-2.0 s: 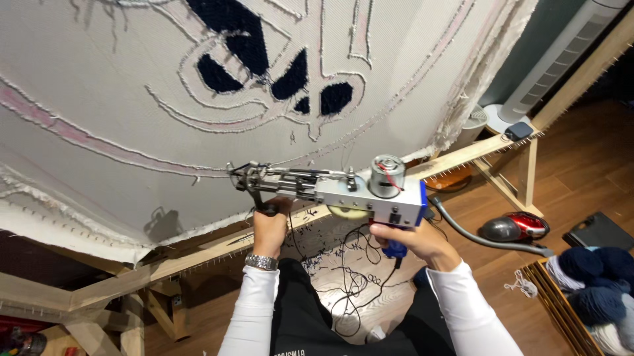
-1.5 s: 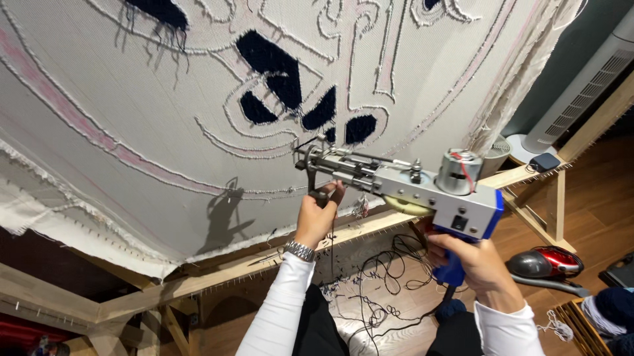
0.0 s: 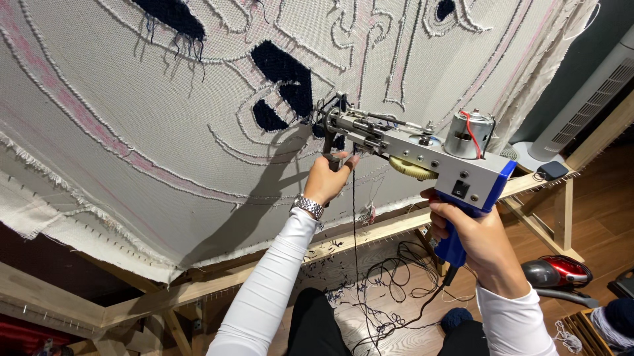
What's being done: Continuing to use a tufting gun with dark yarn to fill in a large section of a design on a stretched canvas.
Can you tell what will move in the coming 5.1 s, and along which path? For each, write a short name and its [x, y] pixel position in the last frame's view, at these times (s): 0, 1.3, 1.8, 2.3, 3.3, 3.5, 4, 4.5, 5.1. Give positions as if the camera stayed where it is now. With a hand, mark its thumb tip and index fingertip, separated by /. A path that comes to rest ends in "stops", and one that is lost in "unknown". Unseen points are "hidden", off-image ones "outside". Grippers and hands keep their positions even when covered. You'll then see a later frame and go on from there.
silver and blue tufting gun: [424, 160] [396, 139] [402, 131] [404, 124] [414, 119] [427, 128] [457, 145] [430, 158] [422, 152]
left hand: [359, 167]/[349, 162] [346, 150]/[330, 141] [346, 140]/[327, 130] [345, 135]/[326, 126] [356, 118]/[346, 112] [362, 128]/[364, 129] [380, 142]/[385, 142] [371, 165]/[370, 169] [369, 163]/[365, 169]
right hand: [428, 208]/[434, 212] [397, 187]/[395, 187] [397, 180]/[396, 178] [401, 177]/[400, 174] [413, 172]/[419, 178] [430, 182]/[438, 192] [462, 203]/[457, 188] [437, 208]/[429, 202] [430, 205]/[423, 198]

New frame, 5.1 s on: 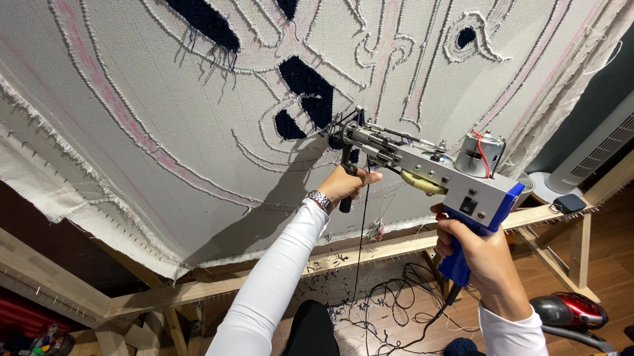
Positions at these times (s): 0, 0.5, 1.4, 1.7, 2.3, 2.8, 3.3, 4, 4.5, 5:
silver and blue tufting gun: [436, 173] [410, 162] [413, 150] [415, 145] [425, 140] [454, 165] [454, 177] [438, 175] [430, 169] [416, 157]
left hand: [382, 180]/[378, 185] [369, 157]/[365, 154] [365, 148]/[358, 141] [363, 144]/[358, 135] [367, 134]/[360, 133] [388, 154]/[391, 158] [389, 173]/[392, 174] [380, 175]/[381, 178] [376, 170]/[382, 173] [372, 163]/[370, 164]
right hand: [441, 225]/[434, 217] [412, 208]/[408, 200] [416, 203]/[412, 198] [418, 197]/[415, 190] [425, 195]/[422, 187] [458, 221]/[447, 205] [456, 230]/[448, 218] [441, 224]/[433, 216] [434, 221]/[429, 212] [414, 209]/[411, 200]

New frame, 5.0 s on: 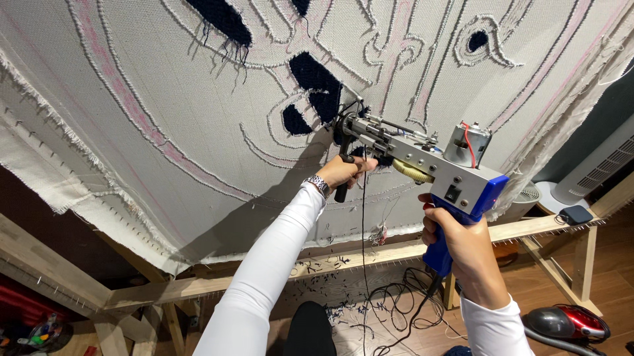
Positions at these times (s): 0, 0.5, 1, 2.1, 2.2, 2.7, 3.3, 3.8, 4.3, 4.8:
silver and blue tufting gun: [426, 162] [424, 156] [430, 151] [455, 163] [464, 170] [493, 194] [492, 207] [490, 215] [488, 214] [457, 189]
left hand: [380, 167]/[378, 167] [377, 151]/[371, 146] [377, 147]/[374, 139] [388, 155]/[379, 143] [380, 149]/[374, 150] [350, 95]/[347, 90] [366, 161]/[364, 152] [408, 202]/[412, 202] [407, 212]/[405, 214] [389, 188]/[388, 181]
right hand: [423, 215]/[420, 205] [420, 209]/[417, 204] [427, 204]/[425, 197] [451, 222]/[444, 206] [463, 229]/[456, 219] [489, 256]/[496, 257] [489, 267]/[497, 265] [486, 274]/[491, 271] [485, 273]/[491, 274] [456, 243]/[460, 239]

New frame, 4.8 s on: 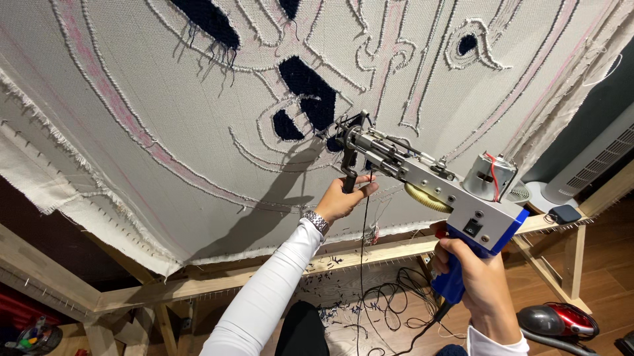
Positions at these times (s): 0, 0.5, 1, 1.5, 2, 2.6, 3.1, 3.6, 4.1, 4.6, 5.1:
silver and blue tufting gun: [443, 190] [438, 186] [413, 160] [413, 155] [418, 145] [428, 148] [468, 177] [457, 185] [441, 184] [419, 168] [413, 159]
left hand: [376, 189]/[377, 182] [374, 186]/[374, 180] [362, 170]/[356, 167] [364, 159]/[353, 146] [365, 152]/[353, 137] [375, 153]/[370, 141] [389, 164]/[395, 167] [387, 189]/[386, 194] [380, 194]/[381, 192] [371, 179]/[370, 178] [369, 170]/[357, 154]
right hand: [441, 244]/[445, 239] [436, 237]/[434, 229] [409, 211]/[404, 203] [409, 209]/[405, 202] [416, 202]/[411, 195] [423, 204]/[417, 194] [461, 234]/[449, 222] [455, 244]/[449, 232] [440, 238]/[439, 229] [416, 223]/[410, 214] [409, 211]/[404, 204]

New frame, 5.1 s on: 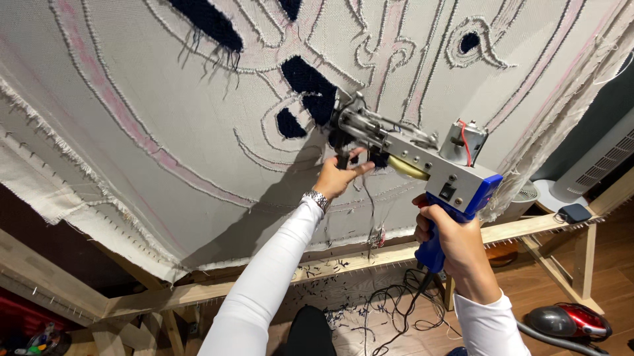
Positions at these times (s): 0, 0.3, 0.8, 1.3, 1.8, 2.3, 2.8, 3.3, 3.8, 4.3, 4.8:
silver and blue tufting gun: [421, 161] [424, 157] [427, 147] [435, 152] [466, 176] [472, 192] [451, 185] [445, 181] [420, 165] [421, 157] [427, 151]
left hand: [376, 173]/[364, 157] [378, 166]/[365, 148] [378, 156]/[364, 138] [382, 156]/[377, 144] [397, 169]/[399, 171] [399, 191]/[396, 190] [387, 196]/[383, 198] [385, 197]/[383, 194] [376, 179]/[371, 175] [375, 169]/[365, 151] [378, 158]/[365, 138]
right hand: [419, 215]/[414, 207] [422, 209]/[417, 202] [426, 205]/[421, 196] [432, 208]/[426, 197] [464, 237]/[454, 222] [471, 252]/[466, 243] [453, 243]/[446, 231] [447, 239]/[445, 228] [418, 221]/[417, 212] [418, 211]/[413, 206] [424, 207]/[419, 199]

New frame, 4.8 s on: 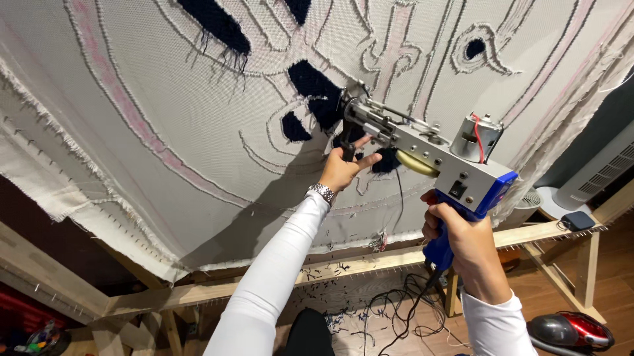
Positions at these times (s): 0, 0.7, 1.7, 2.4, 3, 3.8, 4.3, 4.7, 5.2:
silver and blue tufting gun: [431, 156] [446, 163] [498, 201] [456, 189] [430, 169] [431, 160] [435, 147] [450, 165] [492, 185]
left hand: [382, 163]/[369, 143] [389, 164]/[386, 152] [414, 192]/[412, 192] [399, 196]/[398, 194] [384, 178]/[381, 173] [387, 165]/[373, 149] [388, 155]/[373, 138] [396, 161]/[394, 152] [418, 174]/[418, 175]
right hand: [428, 212]/[423, 205] [444, 218]/[439, 208] [497, 263]/[479, 245] [460, 244]/[455, 238] [427, 222]/[427, 217] [431, 214]/[428, 205] [436, 203]/[432, 193] [448, 224]/[442, 210] [490, 248]/[484, 228]

